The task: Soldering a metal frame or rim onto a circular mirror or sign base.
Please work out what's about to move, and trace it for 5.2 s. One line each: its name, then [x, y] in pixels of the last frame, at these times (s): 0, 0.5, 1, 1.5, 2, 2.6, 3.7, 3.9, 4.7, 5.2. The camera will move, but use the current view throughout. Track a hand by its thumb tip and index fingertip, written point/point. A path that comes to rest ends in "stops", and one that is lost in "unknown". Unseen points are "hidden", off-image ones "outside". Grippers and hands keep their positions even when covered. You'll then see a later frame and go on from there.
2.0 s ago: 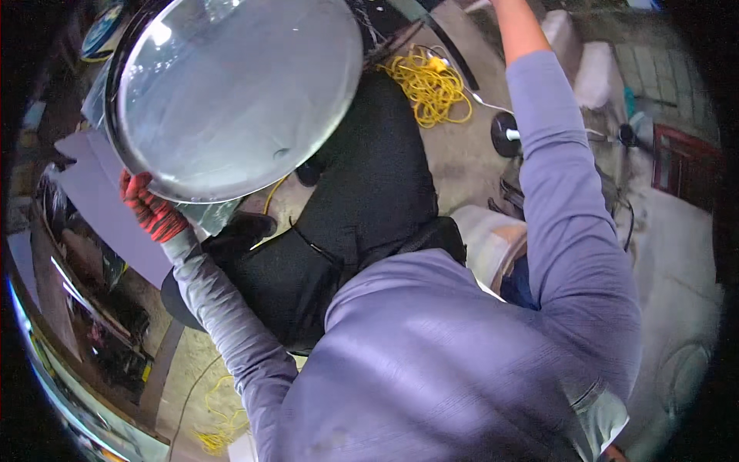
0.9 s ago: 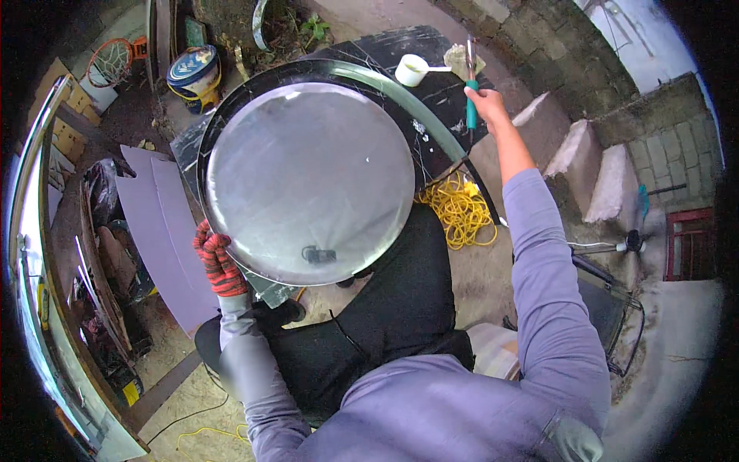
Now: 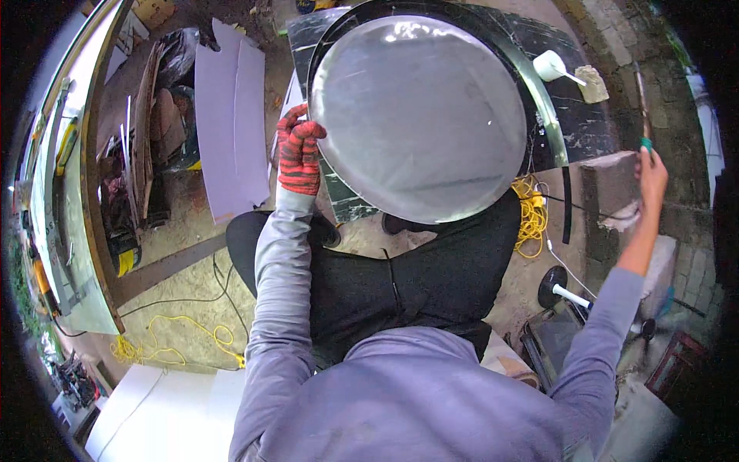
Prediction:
round shiny metal disc: [418, 119] [413, 123] [407, 124] [413, 129] stops
soldering iron with teal handle: [644, 125] [550, 144] [459, 172] [438, 186] [432, 191] stops
left hand: [314, 134]/[308, 120] [319, 133]/[325, 125] [325, 131]/[331, 121] [311, 127]/[317, 120] [313, 133]/[320, 125] [315, 134]/[320, 127] stops
right hand: [642, 147]/[640, 147] [595, 193]/[589, 171] [520, 199]/[510, 188] [489, 210]/[484, 198] [483, 214]/[474, 196] [482, 216]/[470, 197] [478, 219]/[470, 204] stops

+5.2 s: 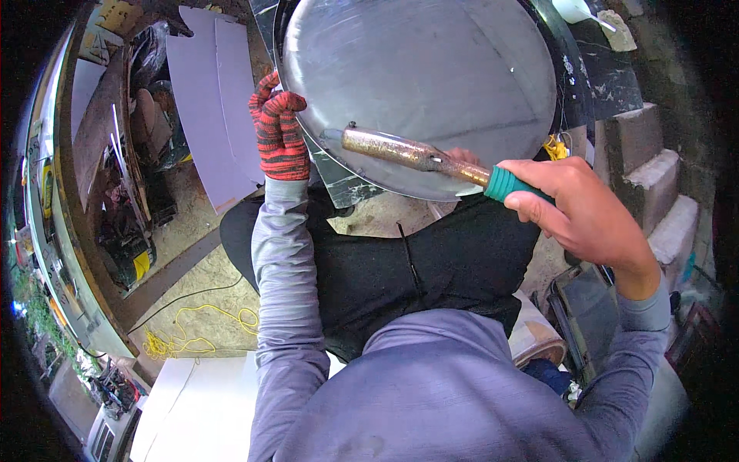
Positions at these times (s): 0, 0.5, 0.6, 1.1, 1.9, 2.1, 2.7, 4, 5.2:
round shiny metal disc: [419, 88] [419, 89] [420, 89] [421, 86] [421, 84] [421, 84] [426, 80] [431, 66] [422, 70]
soldering iron with teal handle: [445, 165] [449, 171] [450, 171] [448, 169] [447, 166] [448, 166] [540, 113] [632, 56] [633, 57]
curved metal rim strip: [548, 21] [548, 21] [548, 21] [548, 21] [548, 21] [548, 21] [548, 21] [548, 21] outside
left hand: [291, 105]/[297, 99] [288, 107]/[293, 98] [288, 105]/[293, 97] [287, 108]/[291, 98] [286, 109]/[292, 100] [283, 106]/[291, 99] [284, 108]/[282, 96] [284, 110]/[282, 99] [294, 102]/[299, 95]
right hand: [514, 201]/[503, 179] [515, 205]/[503, 178] [516, 206]/[503, 179] [512, 208]/[504, 177] [508, 204]/[499, 178] [507, 204]/[496, 181] [583, 172]/[564, 156] [622, 60]/[617, 63] [580, 72]/[587, 66]

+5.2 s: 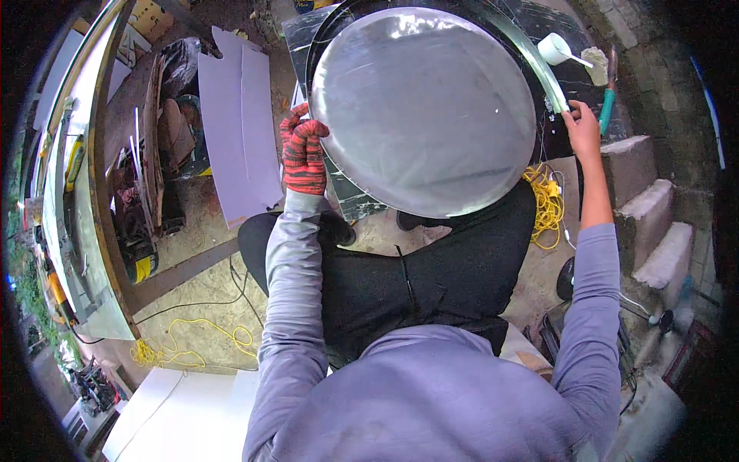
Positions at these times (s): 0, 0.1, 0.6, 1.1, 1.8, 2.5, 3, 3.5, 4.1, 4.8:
round shiny metal disc: [423, 112] [423, 111] [420, 115] [417, 114] [417, 115] [423, 108] [422, 110] [420, 121] [417, 126] [418, 129]
curved metal rim strip: [508, 29] [509, 28] [491, 30] [472, 38] [481, 57] [496, 68] [489, 67] [486, 74] [477, 72] [480, 67]
left hand: [316, 131]/[320, 126] [314, 130]/[319, 125] [322, 129]/[332, 127] [321, 125]/[330, 123] [298, 128]/[289, 107] [329, 90]/[305, 68] [326, 105]/[306, 81] [334, 120]/[305, 92] [330, 125]/[308, 95] [326, 127]/[305, 96]
right hand: [563, 110]/[570, 104] [567, 109]/[572, 104] [572, 162]/[572, 154] [557, 175]/[558, 161] [532, 185]/[546, 158] [508, 199]/[515, 177] [502, 182]/[520, 159] [531, 177]/[538, 151] [533, 192]/[544, 168] [542, 188]/[551, 168]

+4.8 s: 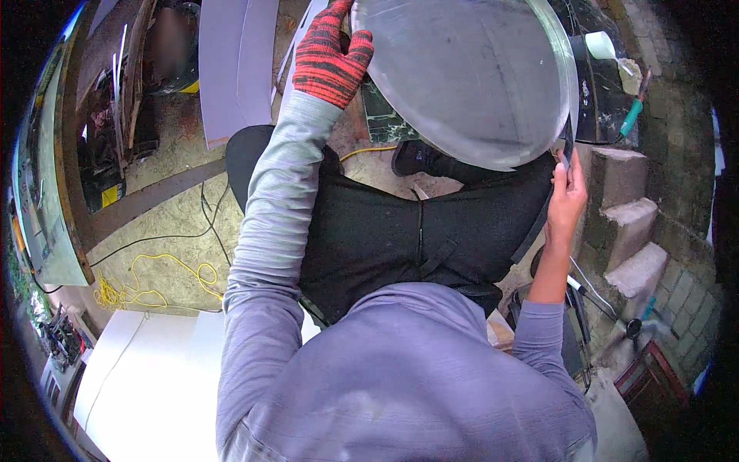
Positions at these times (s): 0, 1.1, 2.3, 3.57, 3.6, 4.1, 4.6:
curved metal rim strip: [559, 29] [570, 45] [559, 15] stops
right hand: [562, 164]/[572, 148] [583, 163]/[590, 146] [582, 131]/[585, 118] [454, 160]/[452, 146] stops

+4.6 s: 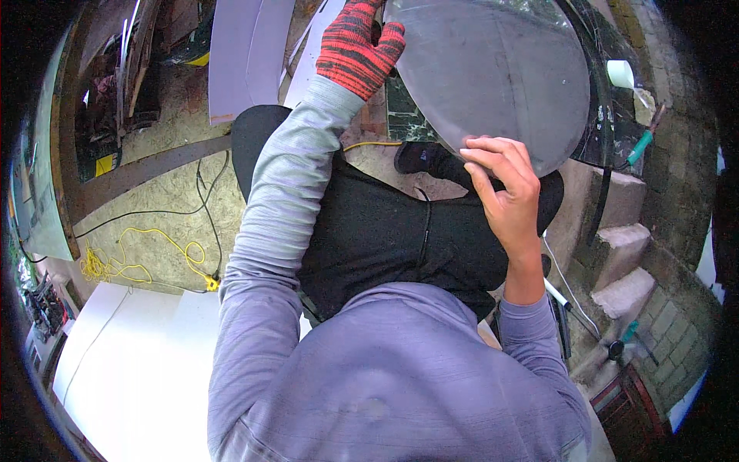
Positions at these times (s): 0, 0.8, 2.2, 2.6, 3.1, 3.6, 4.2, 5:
right hand: [474, 165]/[473, 151] [484, 160]/[486, 140] [418, 104]/[411, 81] [419, 103]/[411, 79] [419, 103]/[409, 78] [416, 104]/[409, 81] [514, 89]/[500, 66] [515, 105]/[501, 91]

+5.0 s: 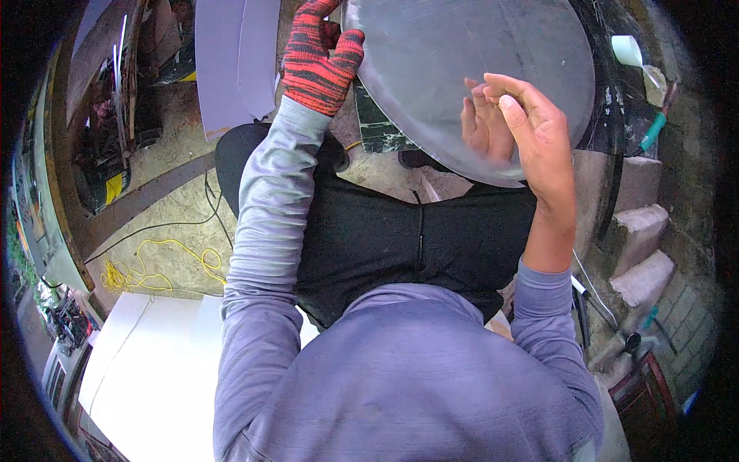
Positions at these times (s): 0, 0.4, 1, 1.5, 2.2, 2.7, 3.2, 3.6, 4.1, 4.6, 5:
round shiny metal disc: [468, 72] [472, 65] [476, 60] [476, 54] [478, 54] [474, 62] [476, 66] [480, 57] [478, 56] [475, 60] [476, 61]
white flux brush: [649, 76] [649, 76] [649, 76] [649, 76] [649, 76] [649, 76] [649, 76] [649, 76] [638, 67] [646, 61] [578, 37]
small solder piece: hidden hidden hidden hidden [598, 106] [473, 74] [394, 83] hidden hidden hidden hidden
left hand: [354, 35]/outside [351, 39]/outside [328, 34]/outside [327, 36]/outside [333, 37]/[314, 1] [346, 41]/outside [353, 39]/outside [344, 37]/outside [341, 39]/outside [339, 44]/outside [339, 37]/outside
right hand: [506, 97]/[490, 82] [563, 104]/[551, 83] [622, 151]/[622, 145] [606, 118]/[608, 111] [601, 109]/[604, 111] [488, 77]/[493, 72] [410, 79]/[417, 74] [668, 80]/[667, 83] [645, 67]/[644, 73] [662, 70]/[662, 73] [619, 56]/[607, 42]

